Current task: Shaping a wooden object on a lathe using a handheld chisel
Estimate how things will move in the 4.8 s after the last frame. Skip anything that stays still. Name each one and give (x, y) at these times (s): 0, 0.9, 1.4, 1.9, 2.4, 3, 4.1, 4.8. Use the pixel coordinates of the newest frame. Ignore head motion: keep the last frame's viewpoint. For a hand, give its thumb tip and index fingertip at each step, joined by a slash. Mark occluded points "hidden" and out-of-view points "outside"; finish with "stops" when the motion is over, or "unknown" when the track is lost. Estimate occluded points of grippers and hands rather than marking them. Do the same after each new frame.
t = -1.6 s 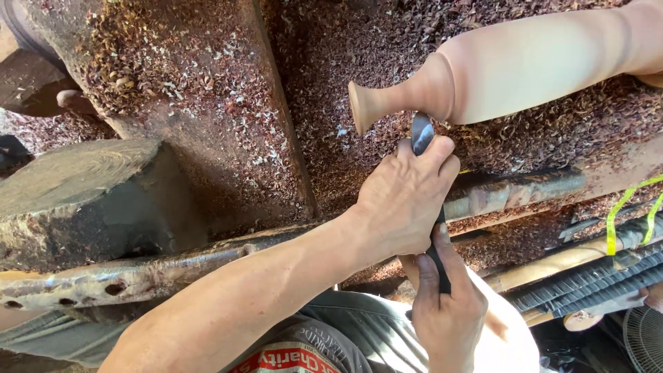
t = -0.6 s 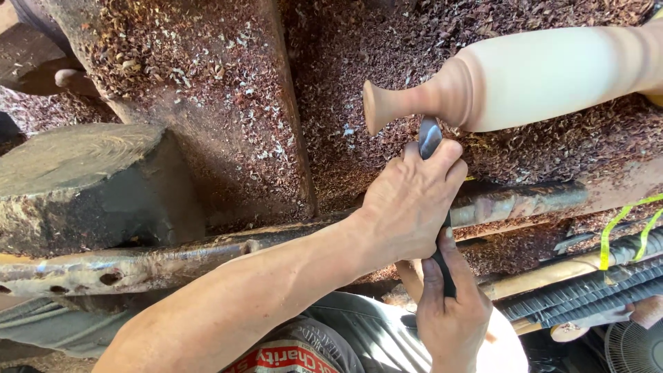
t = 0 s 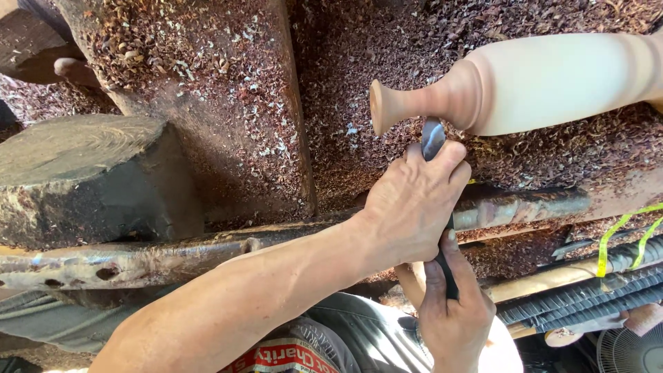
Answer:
dark flat steel chisel: (442, 212) (441, 210) (442, 214) (447, 229) (448, 216) (447, 216) (446, 210) (444, 207)
left hand: (434, 223)/(450, 179) (436, 224)/(446, 176) (429, 221)/(452, 184) (461, 153)/(460, 155) (461, 140)/(472, 154) (462, 139)/(473, 150) (455, 132)/(465, 146) (447, 128)/(458, 142)
right hand: (424, 263)/(449, 240) (432, 262)/(450, 240) (436, 267)/(448, 241) (428, 287)/(445, 255) (428, 273)/(447, 242) (428, 272)/(450, 241) (433, 266)/(451, 234) (433, 264)/(450, 238)

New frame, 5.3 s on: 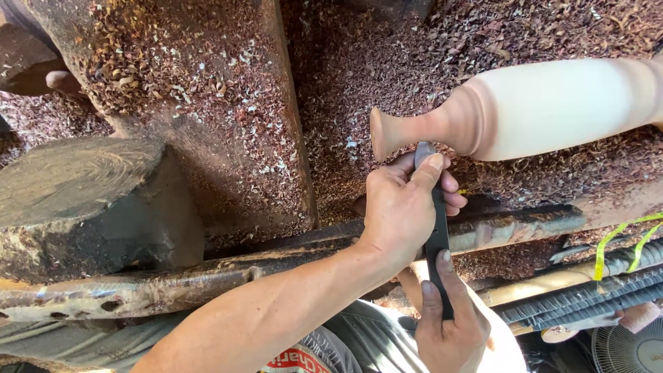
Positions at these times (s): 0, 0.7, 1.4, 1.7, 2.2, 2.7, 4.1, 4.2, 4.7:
dark flat steel chisel: (436, 232) (434, 231) (434, 230) (433, 230) (434, 231) (435, 232) (437, 243) (437, 266) (415, 291)
left hand: (435, 155)/(449, 169) (430, 155)/(443, 171) (423, 155)/(437, 165) (421, 157)/(435, 167) (422, 157)/(434, 167) (428, 156)/(439, 176) (446, 189)/(448, 208) (416, 224)/(413, 236) (413, 141)/(407, 143)
right hand: (429, 285)/(445, 259) (429, 283)/(443, 258) (432, 282)/(444, 257) (432, 281)/(445, 257) (433, 285)/(445, 257) (431, 286)/(445, 258) (431, 302)/(443, 269) (430, 331)/(444, 294) (412, 351)/(426, 316)

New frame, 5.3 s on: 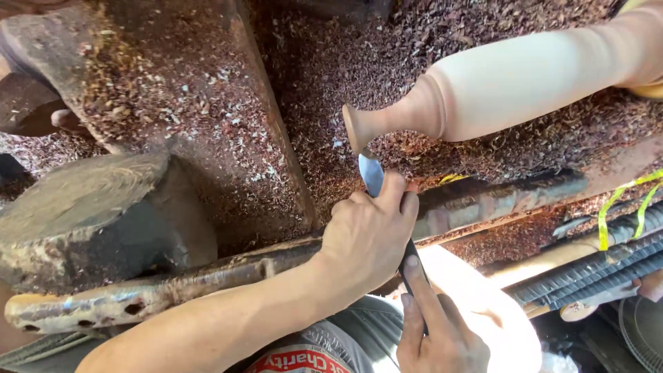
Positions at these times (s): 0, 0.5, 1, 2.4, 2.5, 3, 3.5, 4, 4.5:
dark flat steel chisel: (403, 243) (403, 242) (401, 239) (398, 230) stops
left hand: (399, 217)/(403, 186) (391, 221)/(402, 188) (389, 225)/(398, 194) (387, 222)/(402, 197) (388, 223)/(403, 197) (386, 223)/(404, 197) (389, 225)/(406, 198) (391, 228)/(408, 199) (390, 227)/(412, 199)
right hand: (412, 293)/(415, 261) (408, 287)/(414, 256) (404, 286)/(411, 254) (399, 285)/(409, 254) (399, 284)/(409, 254) (400, 284)/(409, 254) (399, 284)/(407, 256) (396, 283)/(408, 253) (393, 284)/(406, 254)

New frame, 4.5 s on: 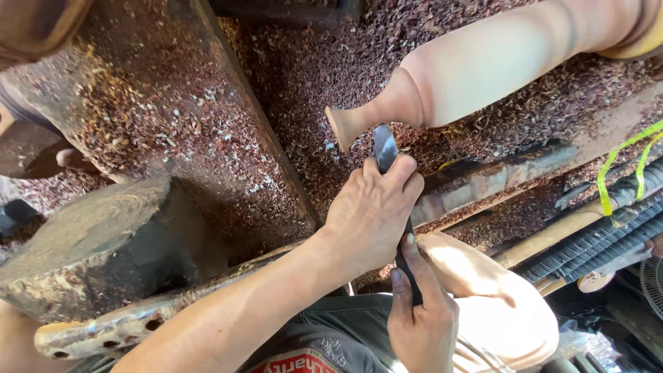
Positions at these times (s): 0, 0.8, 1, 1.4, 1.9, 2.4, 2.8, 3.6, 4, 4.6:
dark flat steel chisel: (401, 218) outside outside (364, 297) (345, 248) (325, 248) (311, 245) (311, 246) (320, 250) (328, 246)
left hand: (390, 219)/(407, 190) (403, 138)/(373, 121) (387, 143)/(361, 127) (336, 287)/(328, 233) (348, 174)/(359, 186) (343, 163)/(347, 180) (336, 167)/(326, 188) (336, 169)/(329, 191) (341, 167)/(347, 173) (344, 165)/(351, 178)
right hand: (400, 273)/(409, 242) outside outside (351, 340)/(371, 289) (334, 313)/(359, 260) (305, 303)/(341, 252) (296, 302)/(329, 252) (289, 302)/(324, 254) (297, 305)/(331, 255) (305, 307)/(342, 255)

